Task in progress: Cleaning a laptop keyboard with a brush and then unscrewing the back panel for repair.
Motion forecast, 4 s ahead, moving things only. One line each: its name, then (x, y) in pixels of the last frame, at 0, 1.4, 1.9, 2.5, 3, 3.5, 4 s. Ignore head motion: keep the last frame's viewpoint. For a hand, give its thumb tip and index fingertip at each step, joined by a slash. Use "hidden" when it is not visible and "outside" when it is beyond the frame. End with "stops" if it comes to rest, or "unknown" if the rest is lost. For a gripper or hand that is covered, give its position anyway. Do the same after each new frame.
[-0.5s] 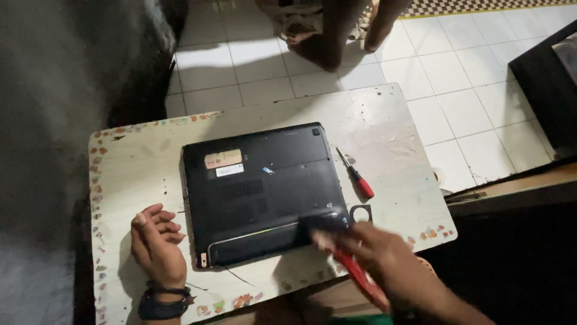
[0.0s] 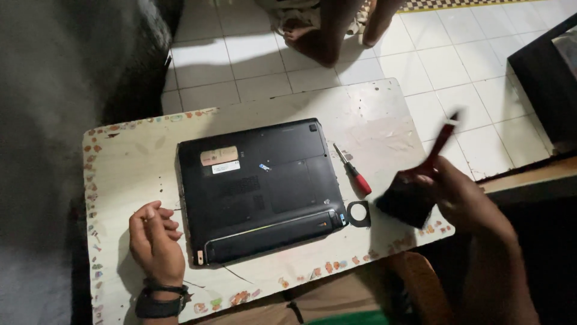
red-handled paintbrush: (422, 176) (393, 173) stops
black laptop: (260, 191) (260, 191) (260, 191) (262, 203) (266, 205) (269, 196) (287, 184)
left hand: (149, 210)/(160, 205) (207, 240)/(188, 231) (201, 232)/(185, 229) (192, 230)/(183, 220) (189, 231)/(201, 213) (106, 233)/(179, 204) (147, 256)/(170, 203)
right hand: (418, 178)/(410, 172) (339, 191)/(343, 174) (324, 182)/(334, 177) (328, 183)/(333, 178) (341, 186)/(340, 166) (410, 193)/(362, 160) (413, 161)/(403, 144)

